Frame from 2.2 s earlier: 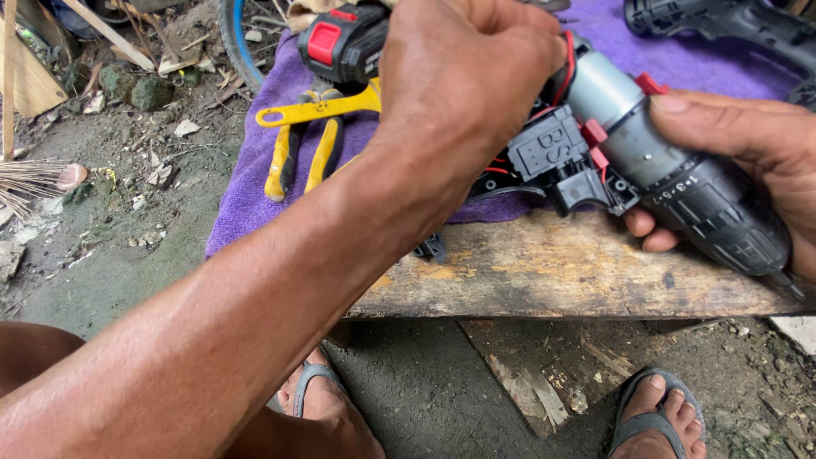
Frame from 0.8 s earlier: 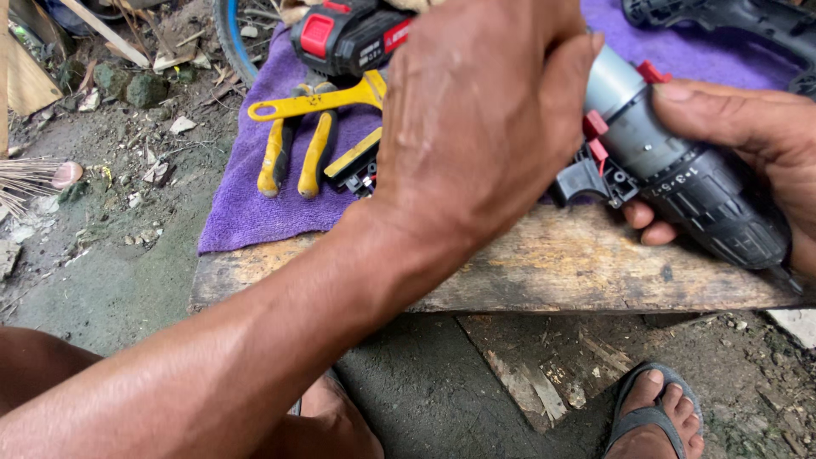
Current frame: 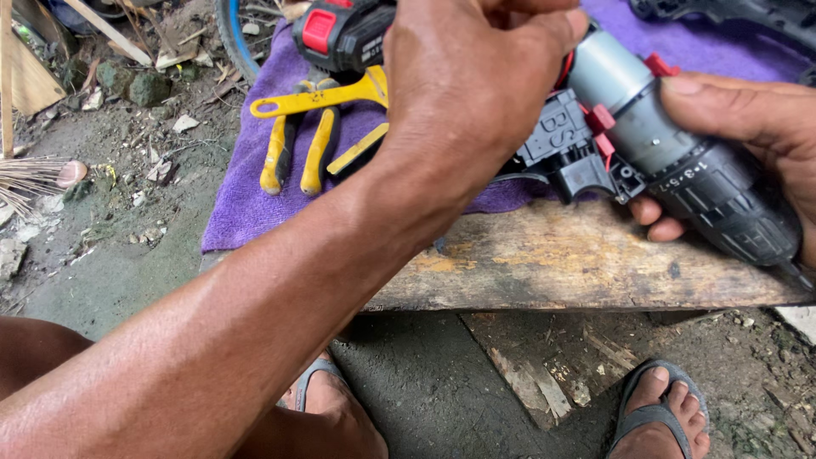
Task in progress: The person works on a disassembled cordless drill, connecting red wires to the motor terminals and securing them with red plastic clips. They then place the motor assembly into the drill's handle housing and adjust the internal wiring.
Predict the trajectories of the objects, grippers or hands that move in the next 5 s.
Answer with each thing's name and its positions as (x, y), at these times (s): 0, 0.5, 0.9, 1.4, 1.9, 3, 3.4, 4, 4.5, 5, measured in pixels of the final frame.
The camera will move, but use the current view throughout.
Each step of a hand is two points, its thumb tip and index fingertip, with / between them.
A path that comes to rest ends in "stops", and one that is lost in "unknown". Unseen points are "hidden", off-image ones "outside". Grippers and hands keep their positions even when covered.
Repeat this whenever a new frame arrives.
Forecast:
open cordless drill with motor and chuck: (632, 129) (633, 130) (634, 133) (631, 133) (630, 132) (621, 133) (621, 134) (620, 134) (623, 136) (612, 132)
left hand: (579, 13)/(570, 7) (571, 15)/(578, 9) (563, 21)/(561, 31) (566, 9)/outside (575, 33)/(579, 9) (564, 45)/(563, 24) (566, 45)/(557, 28) (523, 10)/outside outside outside/(715, 18)
right hand: (680, 91)/(625, 116) (680, 91)/(622, 118) (676, 90)/(617, 128) (675, 92)/(618, 124) (667, 89)/(608, 131) (662, 96)/(600, 133) (658, 95)/(604, 129) (653, 95)/(598, 125) (652, 90)/(609, 145) (654, 94)/(615, 140)

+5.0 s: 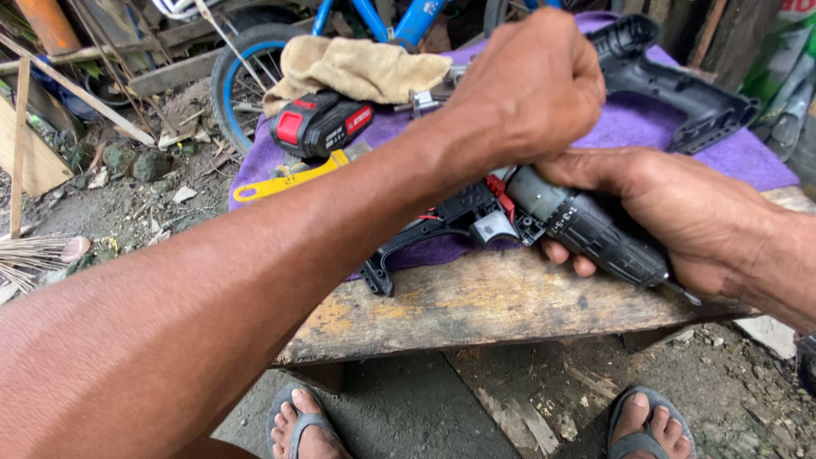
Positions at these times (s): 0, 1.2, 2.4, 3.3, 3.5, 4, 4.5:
open cordless drill with motor and chuck: (528, 193) (600, 174) (570, 174) (567, 175) (566, 173) (567, 173) (572, 176)
black drill housing half with red label: (650, 79) (608, 55) outside (457, 65) (462, 86) (413, 97) (411, 133)
left hand: (575, 91)/(589, 103) (664, 106)/(640, 124) outside (421, 87)/(442, 79) (410, 93)/(440, 86) (423, 111)/(410, 135) (401, 155)/(393, 150)
right hand: (551, 163)/(534, 198) (608, 140)/(600, 181) (580, 139)/(563, 190) (579, 144)/(565, 193) (583, 138)/(567, 188) (581, 140)/(569, 185) (591, 146)/(572, 190)

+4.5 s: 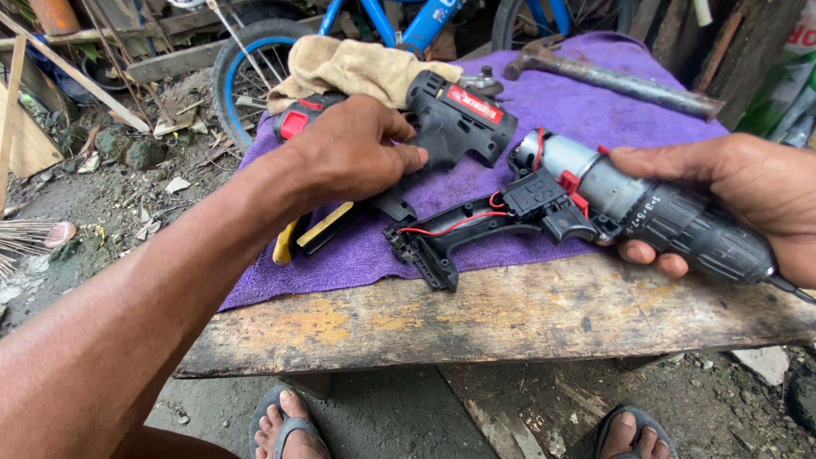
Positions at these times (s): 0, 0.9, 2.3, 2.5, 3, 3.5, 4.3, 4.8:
left hand: (423, 157)/(414, 152) (588, 296)/(606, 232) (596, 251)/(587, 219) (593, 248)/(583, 222) (607, 259)/(593, 217) (590, 252)/(585, 220) (594, 253)/(589, 226) (591, 248)/(605, 210)

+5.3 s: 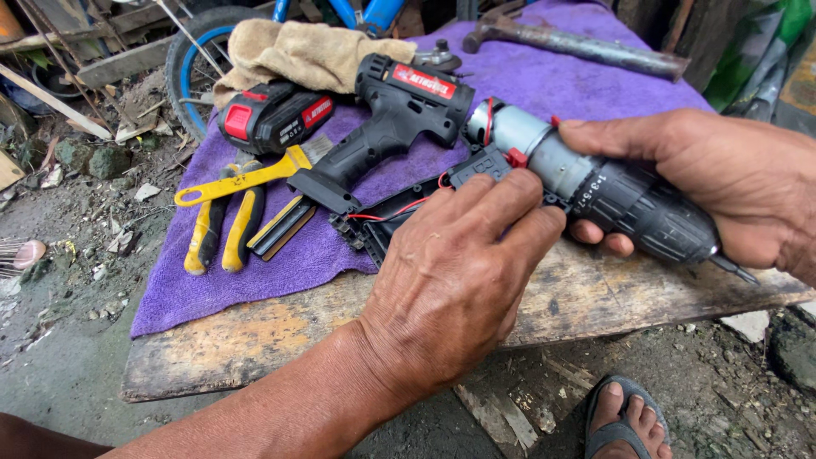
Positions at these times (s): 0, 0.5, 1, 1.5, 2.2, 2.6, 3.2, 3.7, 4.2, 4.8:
open cordless drill with motor and chuck: (548, 163) (552, 163) (551, 167) (544, 167) (541, 166) (548, 165) (576, 206) (575, 208) (577, 210) (576, 198)
black drill housing half with red label: (385, 126) (385, 126) (385, 126) (381, 127) (380, 100) (450, 91) (483, 158) (484, 165) (487, 166) (478, 159)
left hand: (526, 257)/(554, 217) (511, 208)/(527, 177) (424, 142)/(432, 140) (388, 167)/(353, 128) (361, 133)/(345, 101) (409, 147)/(413, 94) (444, 205)/(446, 147) (447, 213)/(447, 160) (443, 210)/(438, 163) (439, 202)/(433, 146)
right hand: (566, 131)/(539, 186) (569, 132)/(548, 188) (561, 134)/(542, 193) (555, 132)/(545, 188) (555, 132)/(546, 189) (594, 84)/(536, 159) (662, 50)/(575, 156) (662, 40)/(565, 151) (626, 73)/(572, 142) (643, 54)/(553, 143)

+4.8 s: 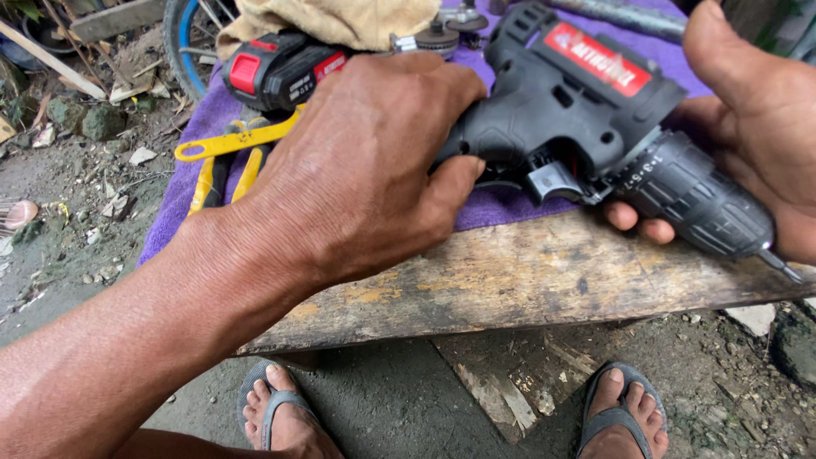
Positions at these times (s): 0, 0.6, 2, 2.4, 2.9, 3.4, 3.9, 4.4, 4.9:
open cordless drill with motor and chuck: (609, 172) (597, 138) (595, 138) (605, 141) (619, 144) (615, 148) (611, 147) stops
black drill housing half with red label: (516, 117) (428, 70) (423, 84) (402, 80) (394, 72) (371, 64) (386, 70) (378, 78) (383, 81)
left hand: (464, 168)/(461, 103) (425, 122)/(440, 107) (423, 52)/(435, 72) (395, 31)/(431, 50) (378, 35)/(406, 61) (366, 36)/(417, 20) (371, 66)/(413, 29) (366, 61)/(405, 35) (386, 42)/(416, 32)
right hand: (712, 2)/(586, 110) outside/(600, 122) (668, 41)/(593, 122) (669, 51)/(600, 135) (667, 67)/(590, 147) (670, 70)/(582, 142) (671, 65)/(584, 140) (670, 65)/(582, 125) (667, 67)/(579, 141)

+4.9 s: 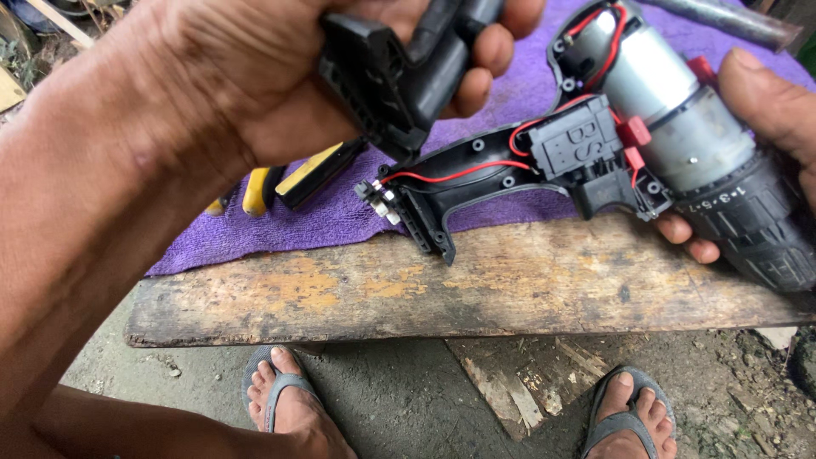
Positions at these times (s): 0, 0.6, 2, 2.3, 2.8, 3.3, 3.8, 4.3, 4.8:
black drill housing half with red label: (440, 51) (449, 66) (504, 99) (506, 97) (509, 52) (502, 100) (495, 135) (513, 137) (507, 120)
left hand: (452, 1)/outside (554, 9)/(511, 29) (596, 47)/(581, 58) (617, 42)/(602, 56) (610, 4)/(575, 25) (597, 25)/(573, 53) (621, 48)/(588, 74) (615, 19)/(579, 52) (611, 6)/(569, 49)
right hand: (747, 56)/(633, 136) (742, 56)/(627, 133) (735, 78)/(631, 144) (735, 67)/(631, 156) (732, 70)/(635, 144) (731, 64)/(625, 132) (691, 97)/(635, 136) (689, 99)/(635, 129) (684, 99)/(628, 132)

